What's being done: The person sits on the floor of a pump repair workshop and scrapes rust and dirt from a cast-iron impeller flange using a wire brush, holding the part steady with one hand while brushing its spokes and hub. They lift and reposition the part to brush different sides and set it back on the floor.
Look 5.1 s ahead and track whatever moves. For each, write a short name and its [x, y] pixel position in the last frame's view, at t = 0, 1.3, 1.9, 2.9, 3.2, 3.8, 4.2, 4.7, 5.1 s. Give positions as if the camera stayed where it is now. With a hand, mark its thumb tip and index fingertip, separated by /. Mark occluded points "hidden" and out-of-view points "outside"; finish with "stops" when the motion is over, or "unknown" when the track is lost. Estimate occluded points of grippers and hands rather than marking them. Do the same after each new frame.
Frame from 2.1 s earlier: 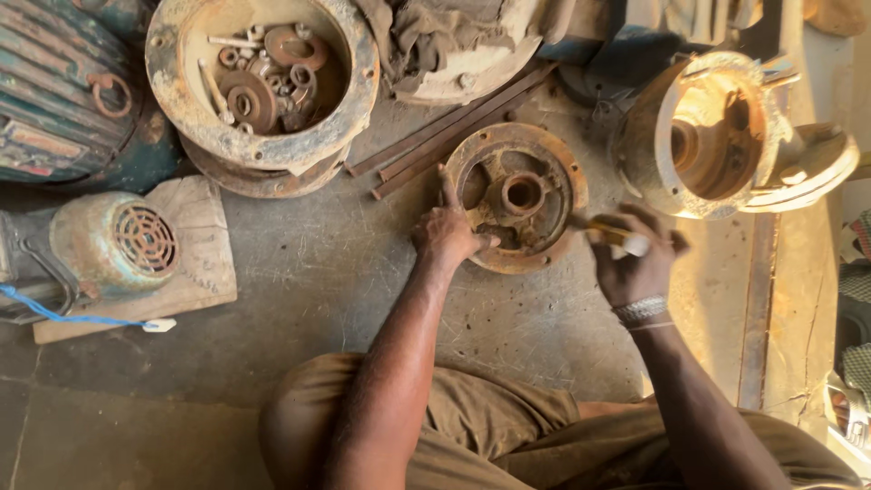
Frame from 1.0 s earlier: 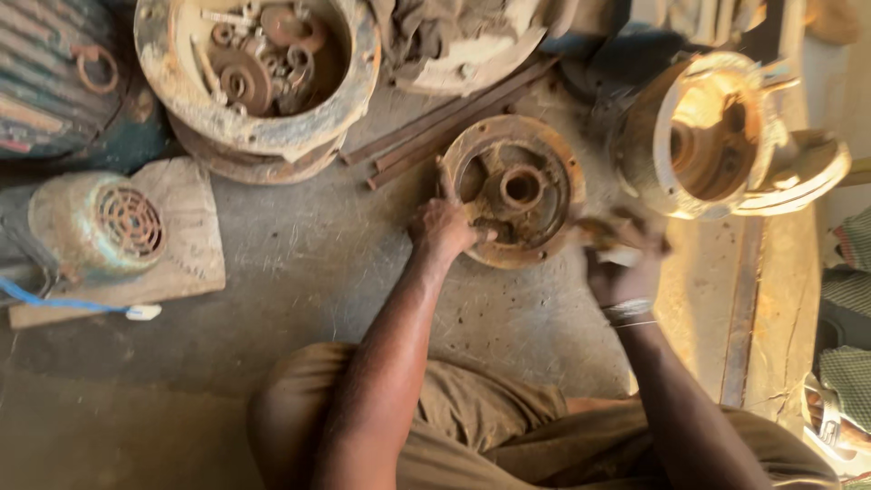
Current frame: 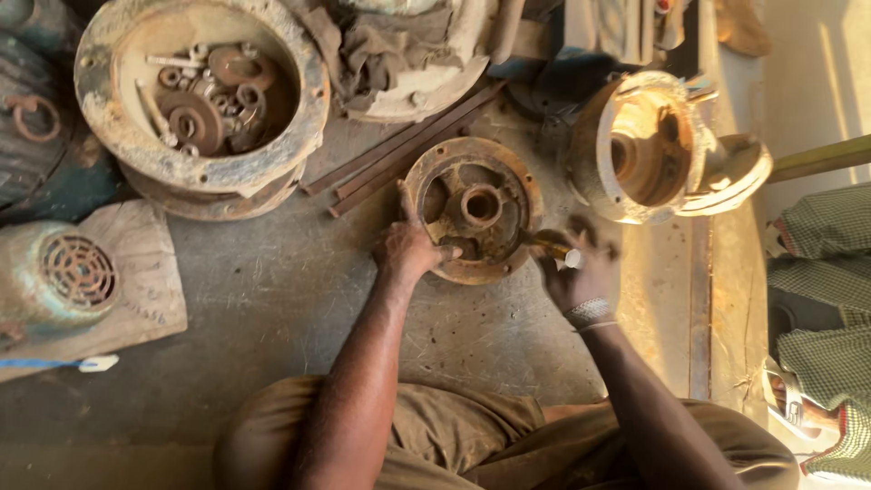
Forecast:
yellow-handled metal scraping tool: [551, 249] [558, 236] [568, 244] [563, 243] [555, 236] [554, 242] [576, 226] [567, 228] [563, 228]
right hand: [545, 248]/[549, 232] [543, 239]/[549, 225] [542, 247]/[548, 230] [538, 248]/[543, 235] [537, 253]/[544, 232] [548, 241]/[552, 227] [552, 230]/[563, 219] [548, 234]/[556, 222] [556, 224]/[560, 210]

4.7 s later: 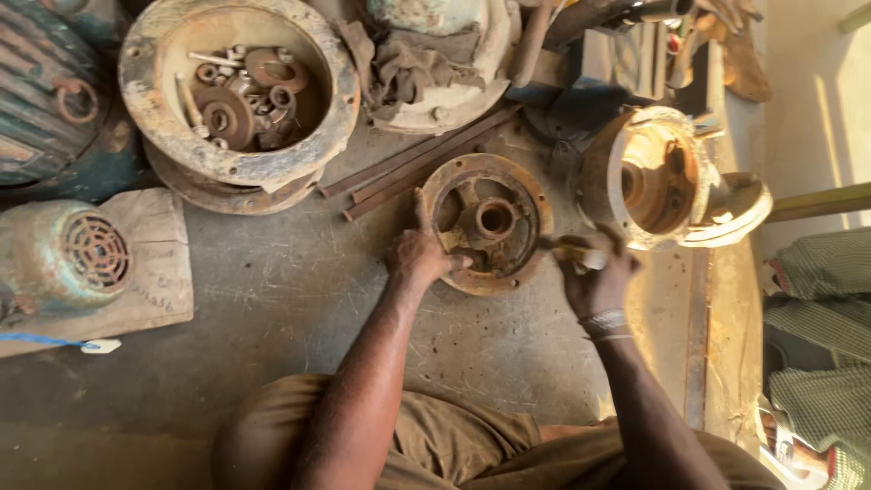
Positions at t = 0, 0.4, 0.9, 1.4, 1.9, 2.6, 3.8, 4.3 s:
rusty round cast-iron spoked flange: [487, 223] [486, 224] [487, 224] [484, 225] [481, 224] [468, 223] [465, 228] [461, 229]
yellow-handled metal scraping tool: [572, 250] [569, 250] [575, 258] [560, 254] [561, 253] [616, 272] [558, 303] [539, 330]
left hand: [469, 261]/[413, 188] [468, 261]/[410, 188] [455, 242]/[414, 175] [450, 246]/[415, 179] [451, 250]/[405, 186] [463, 301]/[472, 265] [392, 218]/[386, 195] [399, 223]/[378, 206]
right hand: [553, 255]/[561, 244] [562, 246]/[567, 232] [555, 251]/[562, 239] [546, 254]/[554, 244] [545, 254]/[552, 243] [597, 270]/[602, 258] [542, 313]/[548, 303] [532, 348]/[533, 324]

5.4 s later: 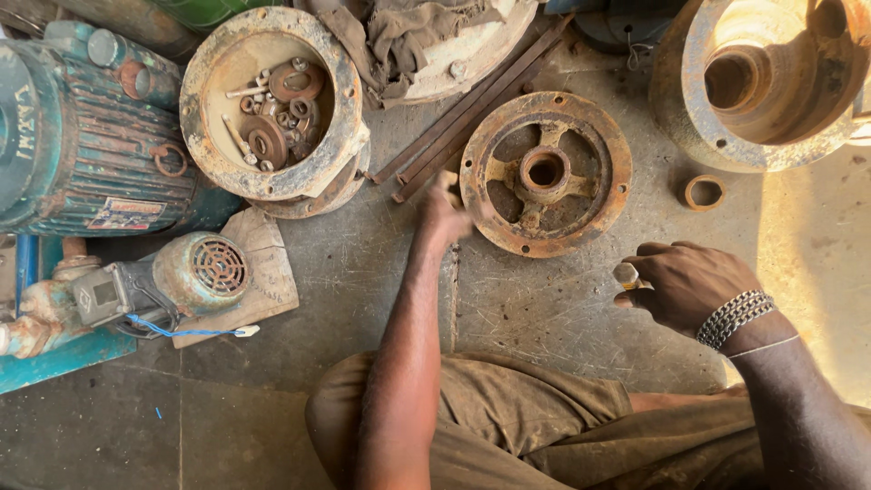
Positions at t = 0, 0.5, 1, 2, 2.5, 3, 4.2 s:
rusty round cast-iron spoked flange: [546, 174] [542, 174] [538, 174] [506, 145] [463, 146] [460, 146] [514, 179]
yellow-handled metal scraping tool: [627, 276] [626, 278] [638, 273] [613, 289] [607, 294] [606, 297] [658, 225]
left hand: [490, 197]/[455, 173] [480, 187]/[447, 169] [551, 265]/[549, 225] [469, 150]/[451, 127] [414, 158]/[396, 127] [393, 145]/[400, 144] [466, 184]/[436, 188]
right hand: [618, 300]/[622, 272] [619, 302]/[623, 274] [628, 298]/[642, 279] [617, 310]/[622, 295] [616, 308]/[613, 294] [614, 307]/[614, 299] [635, 240]/[640, 239]

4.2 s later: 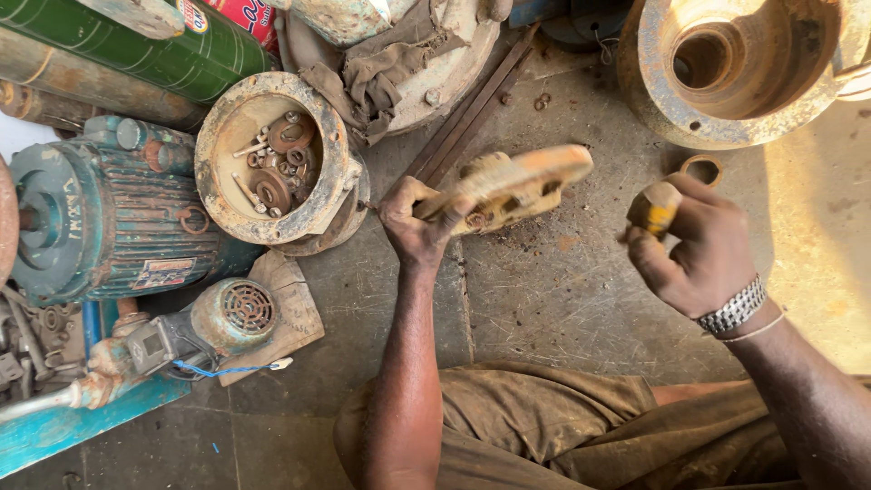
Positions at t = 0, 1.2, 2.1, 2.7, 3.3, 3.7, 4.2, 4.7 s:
rusty round cast-iron spoked flange: [506, 188] [567, 182] [544, 217] [540, 208] [529, 200] [532, 191] [528, 179] [534, 190]
yellow-handled metal scraping tool: [651, 214] [692, 197] [641, 223] [654, 174] [629, 179] [639, 178] [713, 146] [659, 176]
left hand: [459, 200]/[434, 207] [484, 169]/[491, 173] [497, 181]/[474, 157] [494, 186]/[454, 168] [562, 259]/[459, 204] [549, 249]/[468, 172] [546, 229]/[506, 165] [584, 264]/[562, 196]
right hand: [629, 231]/[636, 229] [651, 190]/[663, 188] [612, 226]/[628, 243] [632, 186]/[642, 182] [614, 171]/[618, 164] [622, 186]/[633, 170] [707, 150]/[705, 134] [633, 178]/[649, 163]

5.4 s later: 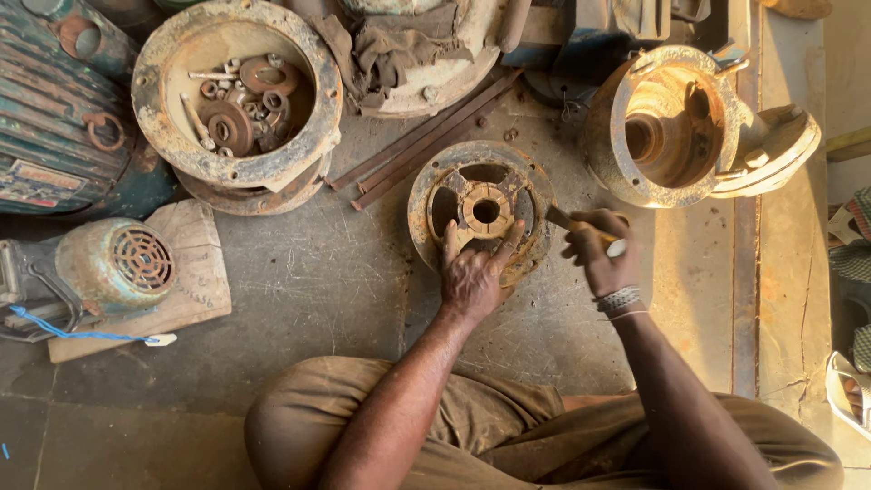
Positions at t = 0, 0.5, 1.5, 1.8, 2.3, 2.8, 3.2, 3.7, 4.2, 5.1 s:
yellow-handled metal scraping tool: [585, 231] [585, 231] [592, 215] [592, 212] [587, 227] [565, 209] [591, 202] [594, 222] [580, 213] [580, 225]
left hand: [513, 281]/[514, 220] [506, 273]/[518, 219] [508, 266]/[510, 206] [513, 268]/[506, 205] [506, 268]/[511, 203] [515, 267]/[509, 204] [513, 267]/[508, 204] [511, 263]/[512, 202] [517, 263]/[508, 202] [521, 263]/[507, 200]
right hand: [583, 222]/[576, 219] [582, 222]/[578, 221] [579, 206]/[577, 208] [581, 205]/[579, 211] [581, 211]/[582, 213] [570, 203]/[571, 201] [583, 197]/[582, 198] [588, 201]/[590, 205] [582, 206]/[586, 208] [576, 211]/[579, 213]

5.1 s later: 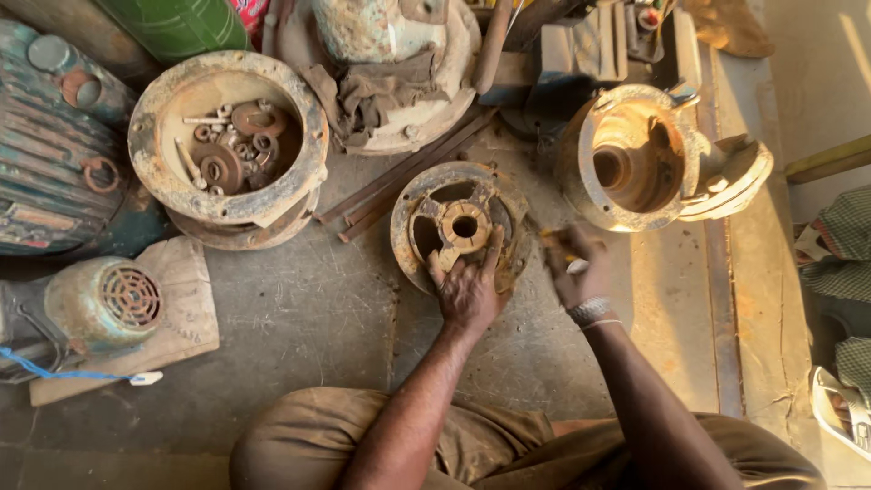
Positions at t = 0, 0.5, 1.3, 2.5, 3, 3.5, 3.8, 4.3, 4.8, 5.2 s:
yellow-handled metal scraping tool: [561, 250] [553, 242] [570, 243] [563, 244] [563, 247] [572, 247] [582, 243] [588, 241] [593, 238] [557, 244]
left hand: [508, 289]/[491, 228] [491, 289]/[492, 224] [504, 290]/[495, 225] [506, 288]/[495, 223] [506, 287]/[493, 222] [505, 286]/[496, 222] [503, 282]/[492, 219] [499, 283]/[494, 220] [510, 281]/[494, 219] [508, 282]/[494, 219]
right hand: [556, 237]/[560, 239] [562, 237]/[561, 234] [568, 224]/[565, 241] [559, 227]/[558, 238] [554, 234]/[555, 236] [566, 232]/[564, 241] [571, 234]/[567, 241] [577, 233]/[577, 243] [583, 226]/[580, 238] [559, 237]/[561, 247]

